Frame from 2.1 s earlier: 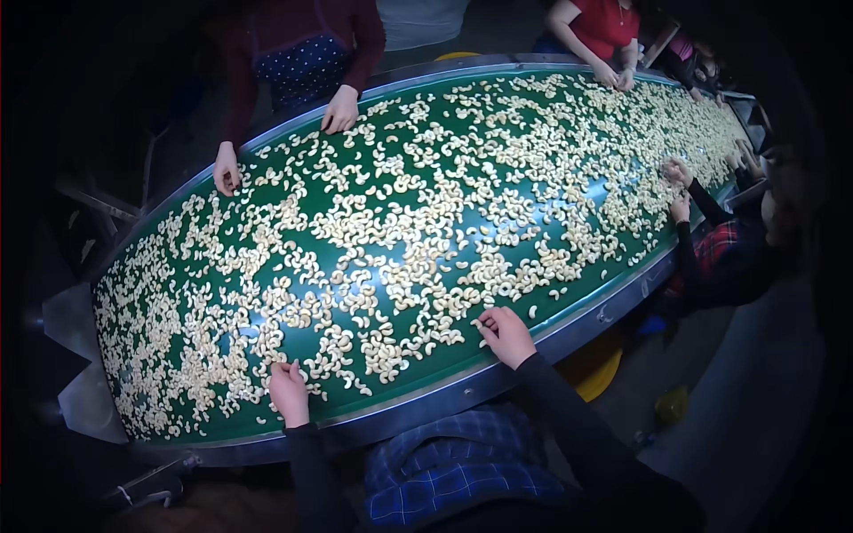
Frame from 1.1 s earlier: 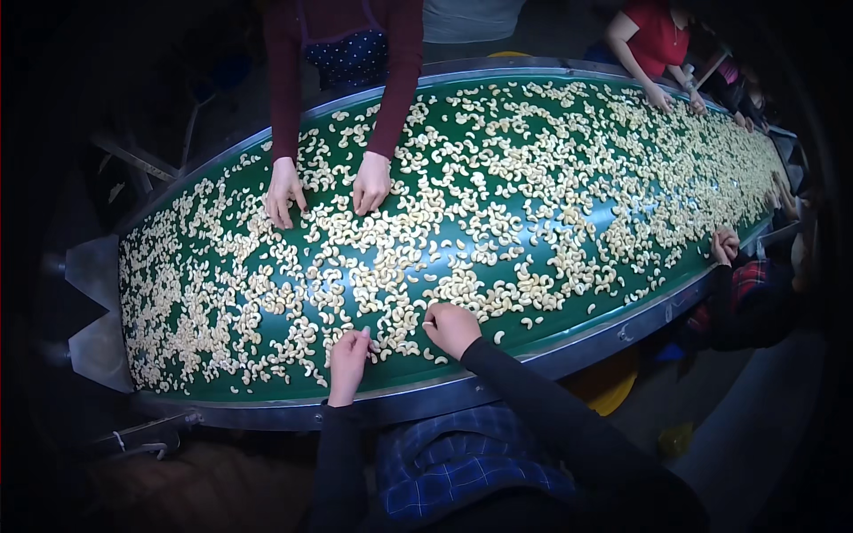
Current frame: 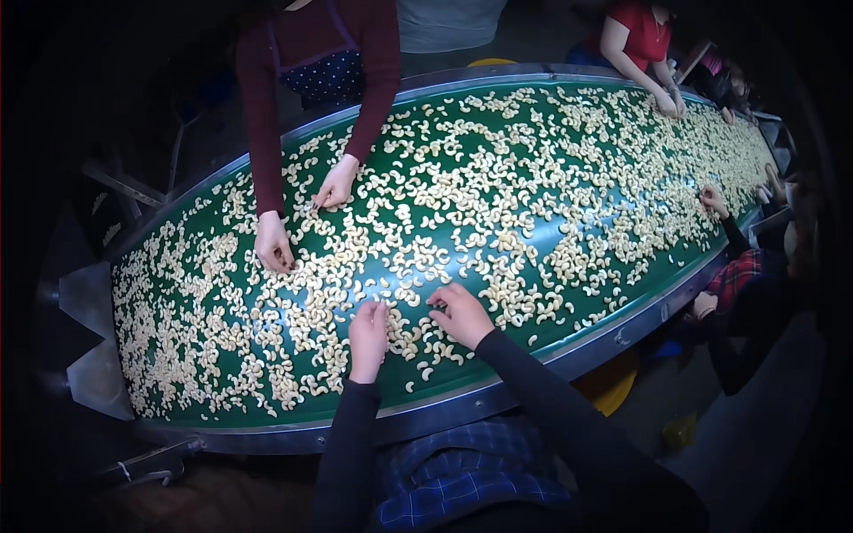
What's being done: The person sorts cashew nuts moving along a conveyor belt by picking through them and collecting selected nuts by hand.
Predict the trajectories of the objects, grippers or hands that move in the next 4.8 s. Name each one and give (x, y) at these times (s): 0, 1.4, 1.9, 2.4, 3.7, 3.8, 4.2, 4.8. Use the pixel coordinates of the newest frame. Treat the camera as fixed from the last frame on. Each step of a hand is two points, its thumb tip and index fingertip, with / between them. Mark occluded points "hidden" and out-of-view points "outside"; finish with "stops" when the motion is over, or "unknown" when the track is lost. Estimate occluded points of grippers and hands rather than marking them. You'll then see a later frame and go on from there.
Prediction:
handful of cashew nuts: hidden hidden (471, 306) hidden hidden (650, 263) (676, 235) (702, 202)
left hand: (380, 305)/(387, 314) (353, 269)/(348, 270) (466, 294)/(468, 288) (592, 267)/(591, 274) (629, 248)/(638, 258) (646, 246)/(652, 259) (651, 202)/(645, 201) (704, 188)/(705, 196)
right hand: (434, 315)/(436, 304) (663, 352)/(674, 350) (651, 302)/(650, 300) (592, 244)/(594, 241) (662, 244)/(656, 248) (669, 234)/(666, 236) (676, 232)/(677, 230) (697, 203)/(692, 200)

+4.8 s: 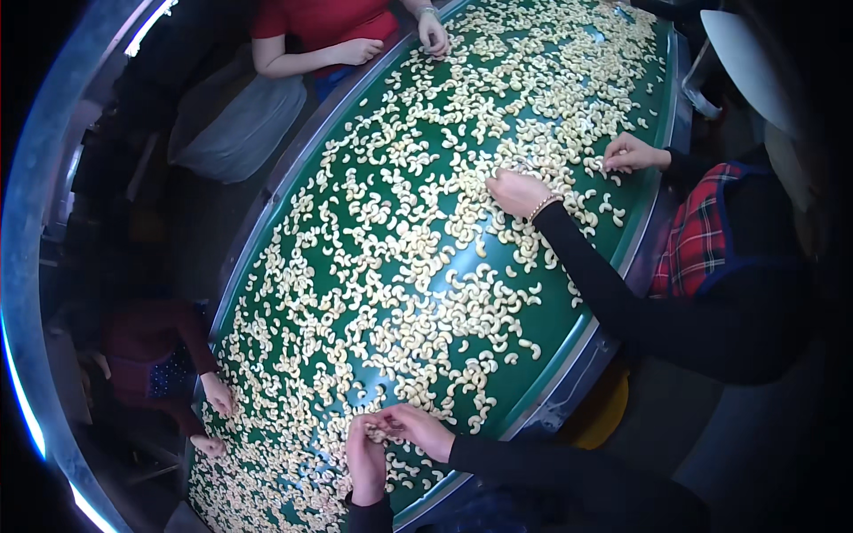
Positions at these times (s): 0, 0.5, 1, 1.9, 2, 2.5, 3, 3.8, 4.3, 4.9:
handful of cashew nuts: (378, 430) (479, 295) (489, 272) (523, 233) (522, 230) (528, 216) (545, 200) (560, 168) (575, 143) hidden
left hand: (356, 422)/(375, 423) (426, 266)/(427, 257) (455, 255)/(448, 253) (379, 218)/(379, 216) (378, 218)/(376, 217) (437, 190)/(432, 189) (428, 179)/(423, 178) (361, 151)/(355, 153) (393, 169)/(386, 167) (563, 173)/(569, 167)
right hand: (394, 409)/(379, 414) (472, 272)/(467, 281) (485, 246)/(471, 261) (508, 208)/(508, 221) (508, 208)/(507, 221) (515, 197)/(499, 210) (529, 187)/(531, 196) (545, 157)/(547, 162) (558, 128)/(560, 136) (590, 146)/(583, 140)

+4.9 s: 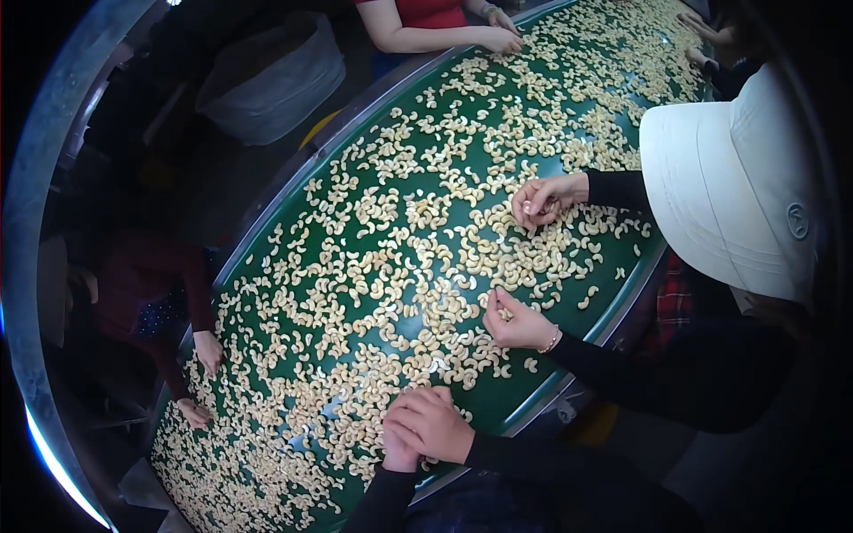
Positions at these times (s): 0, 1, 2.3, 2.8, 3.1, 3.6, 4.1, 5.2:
handful of cashew nuts: hidden (435, 393) (507, 356) (526, 336) (526, 322) (589, 261) hidden (632, 260)
left hand: (397, 400)/(412, 391) (430, 374)/(440, 382) (494, 338)/(514, 343) (509, 321)/(531, 322) (509, 305)/(530, 304) (577, 241)/(592, 242) (612, 243)/(624, 248) (619, 246)/(632, 246)
right hand: (398, 420)/(395, 410) (406, 293)/(404, 290) (488, 278)/(487, 268) (420, 234)/(414, 230) (460, 236)/(455, 236) (599, 242)/(590, 238) (644, 251)/(634, 243) (614, 201)/(613, 199)

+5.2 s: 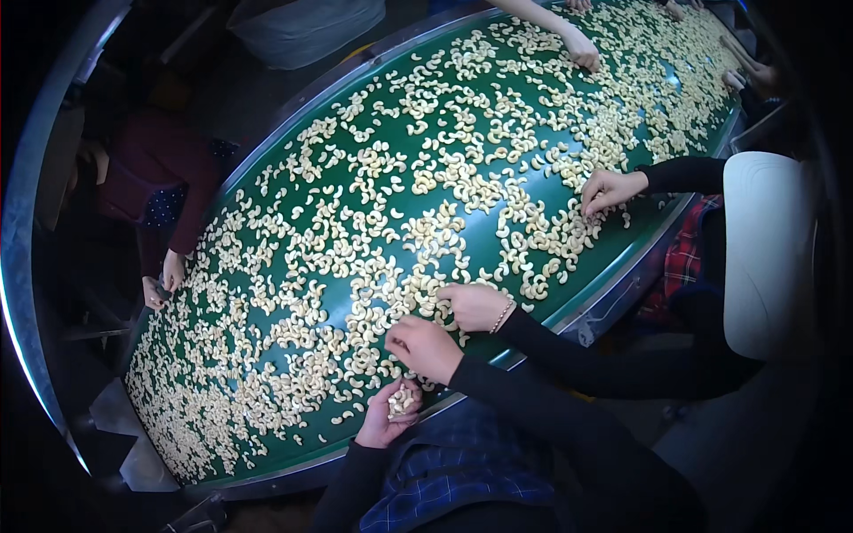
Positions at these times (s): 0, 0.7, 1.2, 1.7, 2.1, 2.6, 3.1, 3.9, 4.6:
handful of cashew nuts: (401, 401) (431, 384) (478, 362) (506, 328) (514, 299) (551, 268) (576, 265) (614, 221) (632, 202)
left hand: (398, 380)/(411, 387) (429, 361)/(437, 379) (477, 338)/(484, 361) (503, 305)/(514, 325) (506, 274)/(521, 278) (541, 250)/(557, 255) (569, 245)/(581, 258) (605, 204)/(617, 215) (620, 185)/(635, 195)
right hand: (391, 345)/(393, 341) (444, 345)/(422, 321) (488, 260)/(487, 255) (487, 211)/(485, 211) (532, 272)/(529, 261) (554, 174)/(551, 167) (567, 171)/(568, 169) (585, 123)/(587, 123) (594, 98)/(589, 98)

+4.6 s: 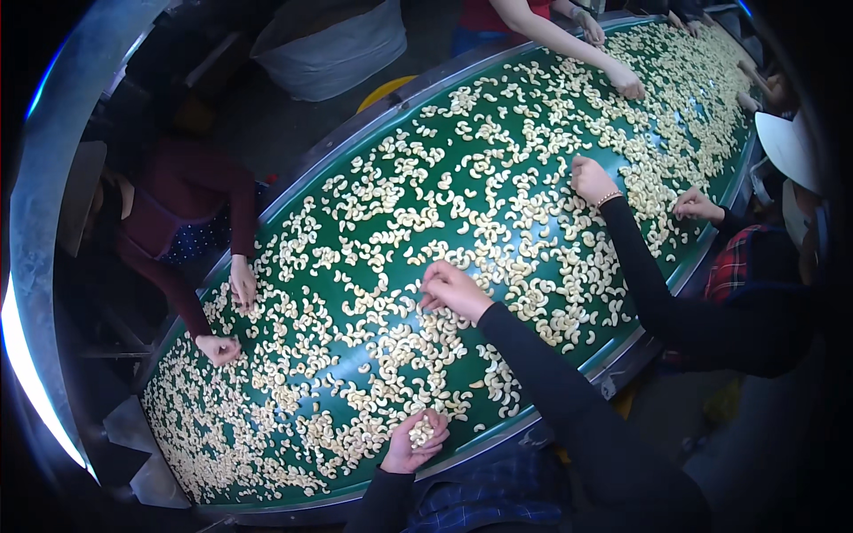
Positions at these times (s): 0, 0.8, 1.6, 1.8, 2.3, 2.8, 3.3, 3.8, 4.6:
handful of cashew nuts: (421, 433) (469, 406) (513, 380) (518, 377) (545, 356) (567, 318) (621, 309) (639, 288) (673, 266)
left hand: (419, 409)/(431, 424) (464, 382)/(475, 395) (504, 359)/(517, 371) (510, 356)/(522, 368) (535, 336)/(551, 345) (551, 292)/(571, 292) (610, 289)/(620, 302) (627, 270)/(638, 280) (663, 249)/(670, 260)
right hand: (425, 284)/(424, 280) (506, 298)/(508, 295) (487, 210)/(491, 204) (521, 181)/(526, 181) (511, 186)/(519, 177) (549, 242)/(545, 240) (633, 263)/(629, 229) (619, 190)/(615, 188) (666, 198)/(662, 165)

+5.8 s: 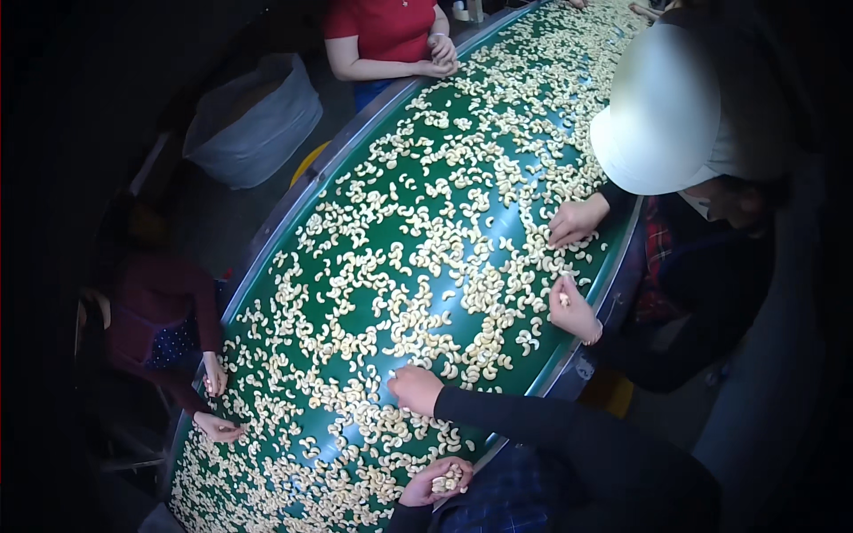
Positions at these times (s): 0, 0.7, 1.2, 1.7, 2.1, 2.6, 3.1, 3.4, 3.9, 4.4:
handful of cashew nuts: (446, 481) (470, 438) (505, 425) (504, 388) (534, 382) (565, 357) (574, 342) (567, 337) (570, 313) (583, 287)
left hand: (448, 460)/(464, 472) (461, 418)/(479, 428) (498, 401)/(517, 411) (488, 372)/(508, 370) (521, 366)/(539, 367) (549, 341)/(568, 341) (556, 326)/(577, 325) (551, 320)/(571, 318) (554, 297)/(572, 292) (568, 273)/(583, 273)
right hand: (404, 394)/(399, 386) (492, 376)/(473, 359) (470, 277)/(467, 270) (507, 238)/(506, 235) (516, 197)/(516, 196) (555, 217)/(559, 219) (572, 234)/(570, 235) (567, 242)/(569, 235) (560, 241)/(562, 240) (586, 203)/(585, 199)

